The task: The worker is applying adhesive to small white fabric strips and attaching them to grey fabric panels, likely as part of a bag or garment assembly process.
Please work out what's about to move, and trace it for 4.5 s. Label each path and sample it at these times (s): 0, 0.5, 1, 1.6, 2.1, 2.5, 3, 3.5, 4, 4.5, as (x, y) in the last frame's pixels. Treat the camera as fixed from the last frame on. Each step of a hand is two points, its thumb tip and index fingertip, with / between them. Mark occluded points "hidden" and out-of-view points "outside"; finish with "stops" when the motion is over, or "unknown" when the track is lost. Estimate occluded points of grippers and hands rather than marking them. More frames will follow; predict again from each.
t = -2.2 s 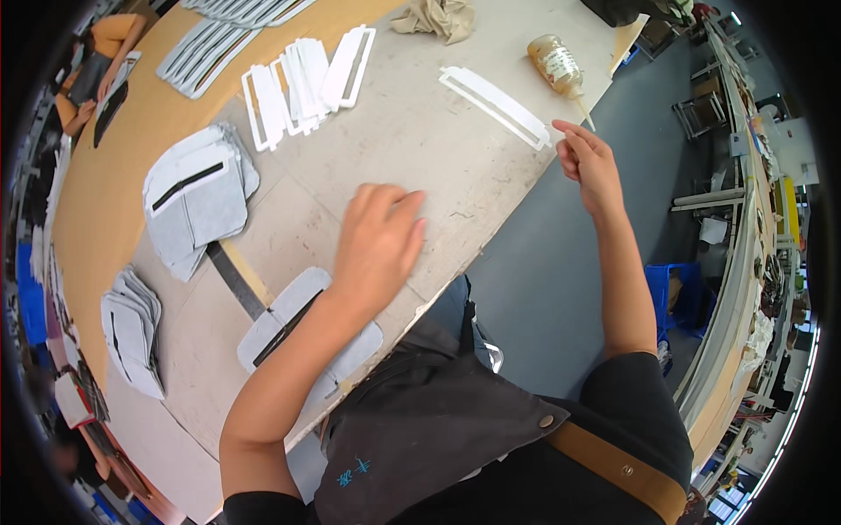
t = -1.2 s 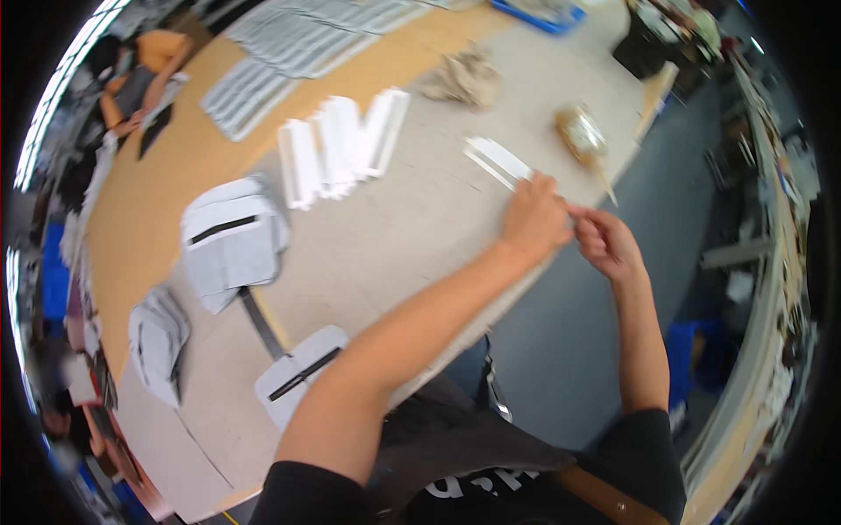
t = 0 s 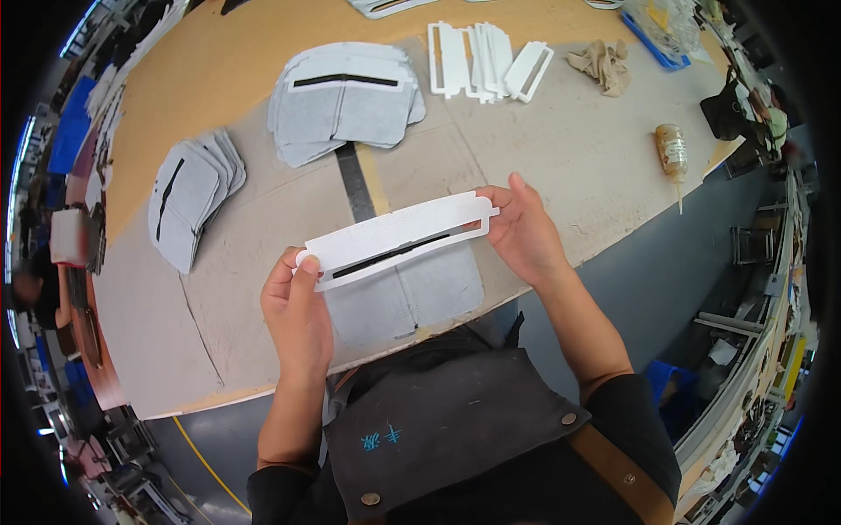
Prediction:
white slotted fabric strip: (397, 236) (379, 258) (387, 260) (399, 253) stops
left hand: (309, 258)/(314, 255) (304, 285)/(301, 289) (315, 281)/(309, 289) (327, 269)/(323, 279) (330, 271)/(323, 275) stops
right hand: (514, 174)/(467, 199) (433, 231)/(437, 228) (457, 231)/(454, 226) (463, 230)/(470, 233) (466, 223)/(474, 229) stops

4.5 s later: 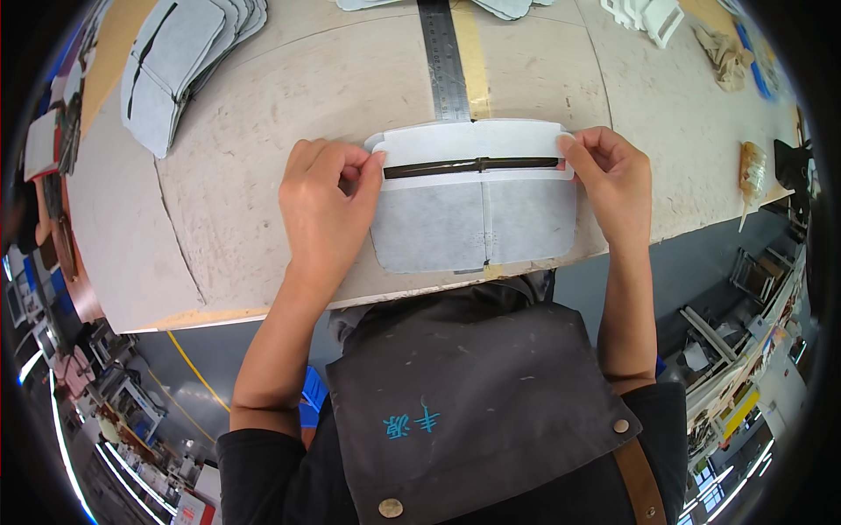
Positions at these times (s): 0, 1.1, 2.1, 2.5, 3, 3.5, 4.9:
right hand: (561, 140)/(564, 149) (551, 142)/(564, 147) (576, 198)/(566, 154) (578, 200)/(567, 156) (568, 172)/(567, 148) (544, 183)/(543, 162) (502, 226)/(466, 190)

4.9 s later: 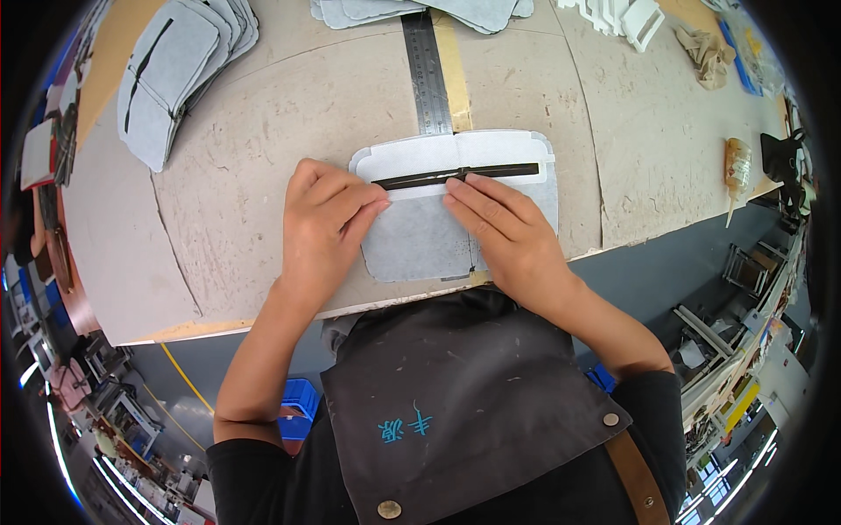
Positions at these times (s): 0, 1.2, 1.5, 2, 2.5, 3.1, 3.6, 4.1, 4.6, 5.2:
left hand: (379, 206)/(379, 195) (434, 166)/(441, 129) (446, 165)/(451, 142) (465, 154)/(454, 145) (483, 142)/(463, 142) (475, 132)/(459, 136) (444, 135)/(432, 128) (410, 148)/(400, 142) (408, 142)/(398, 135) (405, 149)/(401, 135)
right hand: (488, 234)/(452, 200) (495, 176)/(497, 116) (478, 177)/(472, 135) (479, 186)/(481, 141) (518, 196)/(509, 173) (516, 199)/(507, 173) (512, 191)/(502, 156) (478, 208)/(454, 183) (467, 206)/(441, 183) (467, 200)/(457, 161)

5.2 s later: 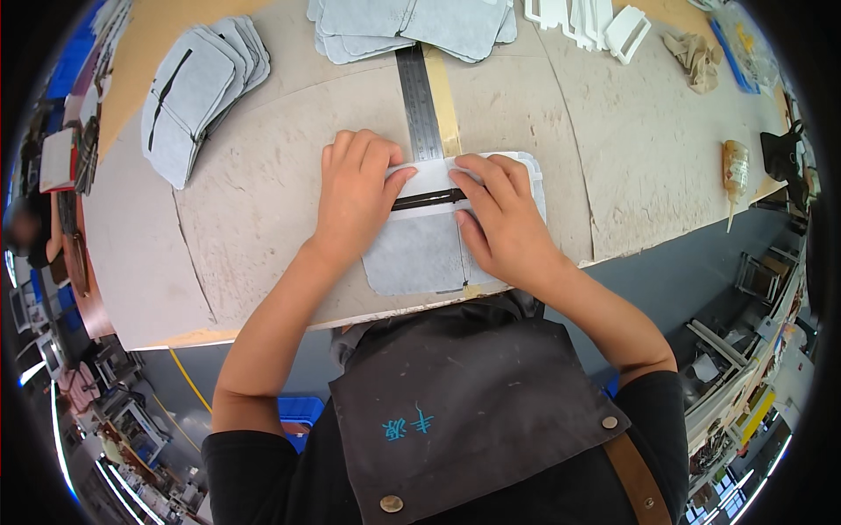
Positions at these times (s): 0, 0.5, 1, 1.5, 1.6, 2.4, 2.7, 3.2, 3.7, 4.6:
grey fabric panel with slit: (453, 223) (453, 223) (453, 223) (453, 223) (453, 223) (453, 223) (450, 218) (451, 223) (436, 218) (450, 214)
left hand: (404, 172)/(399, 159) (472, 242)/(458, 167) (436, 248)/(409, 177) (420, 265)/(395, 197) (412, 268)/(388, 200) (404, 215)/(392, 167) (373, 198)/(370, 161) (374, 198)/(370, 184) (350, 172)/(354, 171) (345, 174)/(349, 176)
right hand: (462, 218)/(451, 182) (479, 224)/(465, 170) (512, 218)/(506, 157) (522, 232)/(516, 172) (531, 232)/(526, 171) (565, 190)/(566, 167) (541, 156)/(545, 162) (539, 158)/(534, 138) (534, 183)/(524, 168) (552, 172)/(546, 160)

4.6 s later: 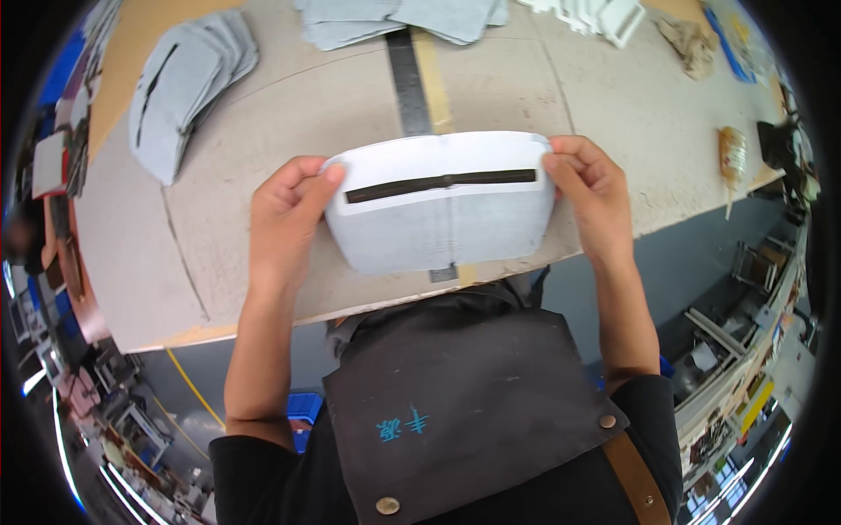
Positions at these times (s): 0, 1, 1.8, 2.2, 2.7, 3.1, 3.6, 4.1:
grey fabric panel with slit: (443, 203) (435, 191) outside stops
white slotted fabric strip: (440, 163) (427, 147) outside stops
bunch of white slotted strips: (622, 20) (622, 20) (620, 29) (579, 63) (551, 152) (537, 131) (573, 132) (558, 126)
white slotted fabric strip: hidden hidden hidden hidden hidden (676, 174) (589, 138) (586, 140)
left hand: (334, 166)/(338, 168) (355, 186)/(342, 159) (394, 83)/(385, 87) (538, 105)/(536, 102) (596, 157)/(581, 148) (573, 140)/(553, 150) (610, 150)/(594, 139) (604, 151)/(586, 129)
right hand: (546, 159)/(539, 147) (509, 161)/(504, 134) (597, 32)/(617, 37) (600, 106)/(593, 76) (575, 212)/(578, 194) (683, 174)/(681, 169) (591, 183)/(586, 177) (589, 183)/(588, 178)

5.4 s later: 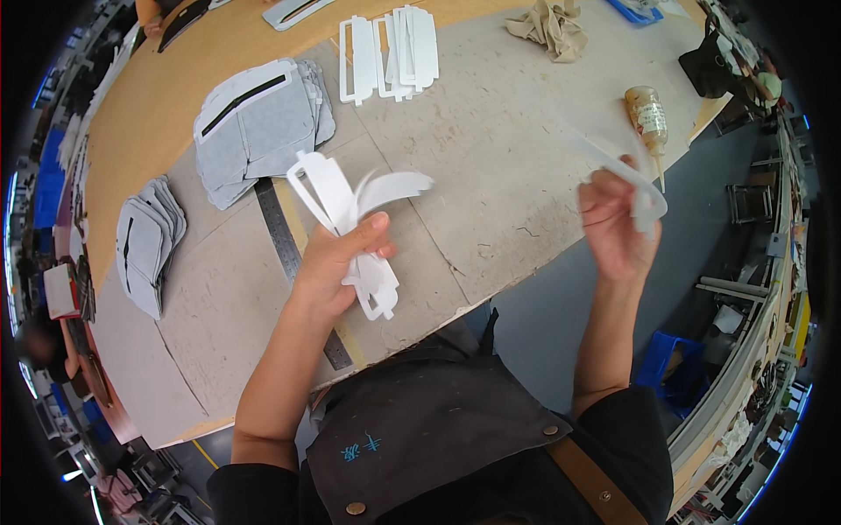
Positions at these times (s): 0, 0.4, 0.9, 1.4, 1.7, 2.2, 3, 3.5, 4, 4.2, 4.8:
bunch of white slotted strips: (348, 230) (388, 166) (400, 64) stops
white slotted fabric strip: (633, 184) (527, 174) (503, 168) (446, 209) (576, 204) (558, 162) stops
white slotted fabric strip: hidden hidden hidden (436, 188) (447, 208) (425, 207) (514, 182) stops
white slotted fabric strip: hidden hidden (449, 61) (449, 61) (449, 61) (449, 61) (449, 61) (450, 60) (466, 90) (458, 199) (465, 208)
left hand: (380, 217)/(375, 203) (424, 158)/(415, 147) (465, 152)/(456, 164) (454, 222)/(445, 215) (418, 221)/(403, 215) (435, 212)/(444, 212) (474, 140)/(477, 102) (407, 135)/(402, 105) (435, 112)/(414, 97) (435, 134)/(406, 105) (438, 150)/(439, 114)
right hand: (643, 175)/(633, 167) (557, 190)/(547, 192) (524, 205)/(521, 203) (469, 245)/(467, 242) (597, 183)/(585, 176) (585, 182)/(589, 170) (543, 218)/(547, 211) (454, 72)/(466, 50) (473, 98)/(469, 105) (479, 226)/(474, 216) (498, 251)/(501, 239)

